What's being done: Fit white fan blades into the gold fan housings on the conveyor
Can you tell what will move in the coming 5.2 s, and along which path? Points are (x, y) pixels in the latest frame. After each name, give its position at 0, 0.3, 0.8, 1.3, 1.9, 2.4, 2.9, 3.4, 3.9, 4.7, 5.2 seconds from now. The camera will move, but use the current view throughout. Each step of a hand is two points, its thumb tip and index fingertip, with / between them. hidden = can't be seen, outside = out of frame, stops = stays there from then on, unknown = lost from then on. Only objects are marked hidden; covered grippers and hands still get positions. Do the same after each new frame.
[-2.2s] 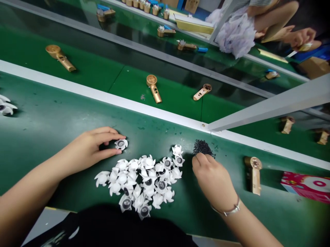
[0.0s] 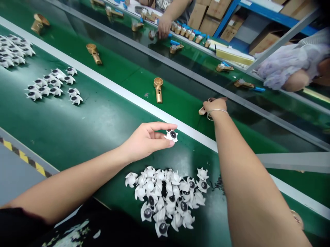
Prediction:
white fan blade: (172, 136) (173, 139) (171, 141) (170, 141) (169, 144) (180, 138) hidden hidden hidden hidden hidden
white fan blade: hidden hidden hidden hidden hidden hidden (148, 169) (160, 152) (166, 152) (177, 152) (169, 137)
gold fan housing: (205, 108) (190, 140) (181, 142) (179, 144) (177, 146) (187, 141) (214, 120) stops
gold fan housing: (257, 140) (257, 140) (257, 140) (257, 140) (257, 140) (257, 140) (257, 140) (257, 140) (257, 140) (257, 140) (218, 114)
left hand: (173, 144)/(177, 127) (174, 146)/(179, 128) (174, 147)/(176, 135) (172, 147)/(171, 137) (174, 154)/(171, 137) (174, 143)/(173, 129) (158, 166)/(164, 160) (160, 162)/(164, 148) unknown
right hand: (203, 97)/(204, 100) (186, 141)/(184, 135) (180, 153)/(179, 136) unknown

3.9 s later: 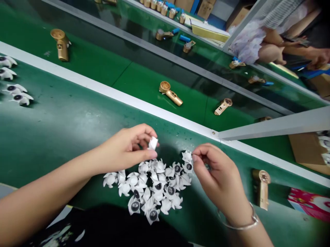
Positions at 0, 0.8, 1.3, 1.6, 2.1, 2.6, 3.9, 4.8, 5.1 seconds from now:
white fan blade: (147, 144) (157, 142) (149, 127) (154, 128) (157, 126) (156, 124) (162, 83) stops
white fan blade: hidden hidden hidden hidden hidden hidden (133, 144) (164, 156) (153, 139)
gold fan housing: (223, 106) (223, 106) (196, 95) (162, 125) (162, 126) (162, 128) (166, 90) stops
right hand: (195, 159)/(193, 161) (164, 163)/(151, 151) (186, 95)/(191, 94) (159, 139)/(159, 129) (161, 140)/(157, 121) (158, 144)/(156, 124) (207, 175)/(199, 171) (175, 163)/(170, 160) (168, 155)/(154, 142)

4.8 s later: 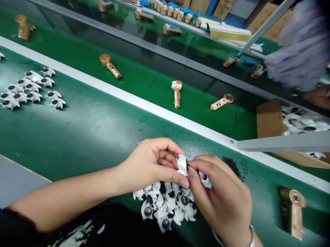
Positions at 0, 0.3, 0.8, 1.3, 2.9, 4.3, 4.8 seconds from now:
white fan blade: (182, 165) (170, 146) (172, 149) (169, 140) (167, 138) hidden hidden
gold fan housing: (222, 102) (222, 102) (222, 102) (201, 92) (80, 97) stops
cardboard box of fan blades: (294, 130) (294, 130) (294, 130) (294, 130) (250, 106) hidden hidden
left hand: (187, 186)/(182, 158) (178, 162)/(172, 144) (177, 168)/(174, 142) (175, 157)/(172, 134) (172, 143)/(168, 134) unknown
right hand: (193, 173)/(187, 170) (184, 164)/(172, 150) (203, 123)/(199, 118) (197, 95)/(201, 93) (276, 113)/(270, 113) unknown

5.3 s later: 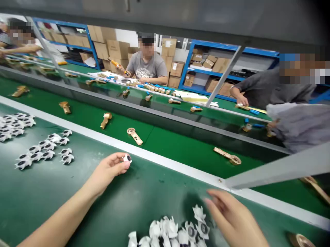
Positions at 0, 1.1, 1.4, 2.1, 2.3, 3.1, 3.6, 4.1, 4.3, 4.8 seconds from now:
white fan blade: (127, 159) (124, 177) (124, 175) (130, 171) (141, 175) (165, 174) (195, 188) (193, 179) (186, 166) (177, 162)
gold fan housing: (227, 156) (227, 156) (195, 158) (89, 167) stops
gold fan housing: (316, 188) (316, 188) (316, 188) (316, 188) (316, 188) (316, 188) (316, 188) (316, 188) (316, 188) (234, 153)
left hand: (131, 162)/(130, 157) (123, 189)/(126, 175) (124, 189)/(128, 173) (131, 176)/(131, 168) (143, 179)/(141, 172) (169, 176)/(166, 172) (207, 221)/(201, 181) (201, 199)/(195, 173) (195, 178)/(190, 160) (182, 167)/(176, 159)

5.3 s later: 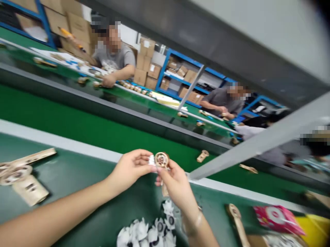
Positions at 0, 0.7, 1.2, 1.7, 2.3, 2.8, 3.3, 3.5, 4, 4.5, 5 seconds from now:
white fan blade: (152, 161) (152, 169) (147, 170) (142, 171) hidden hidden hidden hidden hidden hidden hidden
white fan blade: hidden hidden hidden hidden (145, 231) (145, 195) (149, 189) (160, 187) (162, 190) (151, 160) (142, 147)
gold fan housing: (163, 170) (160, 174) (163, 173) (152, 178) (148, 152) stops
gold fan housing: (203, 156) (203, 156) (203, 156) (203, 156) (203, 156) (203, 156) (203, 156) (203, 156) (203, 156) (203, 156) (162, 154)
left hand: (156, 168)/(152, 157) (159, 180)/(155, 166) unknown
right hand: (157, 164)/(158, 158) (161, 181)/(156, 171) (160, 186)/(163, 160) (155, 190)/(152, 173) (171, 162)/(173, 153) (184, 217)/(180, 213) (183, 208)/(181, 213) (181, 196)/(180, 201) (171, 190)/(169, 194) (164, 155)/(159, 149) (165, 157)/(169, 143)

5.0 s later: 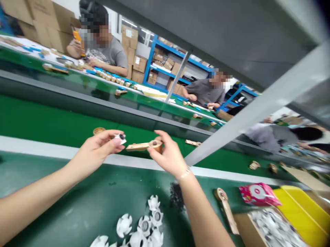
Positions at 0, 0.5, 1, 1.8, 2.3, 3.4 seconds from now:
white fan blade: (120, 139) (132, 161) (131, 165) hidden hidden hidden
white fan blade: hidden hidden outside outside (76, 231) (141, 188)
gold fan housing: (145, 145) (143, 165) (141, 170) (152, 149) stops
left hand: (125, 141)/(124, 137) (137, 176)/(135, 155) (136, 179)/(133, 161) unknown
right hand: (149, 149)/(153, 133) (143, 173)/(145, 150) (140, 176)/(140, 153) (154, 151)/(156, 143) (172, 209)/(168, 209) (153, 184)/(152, 189)

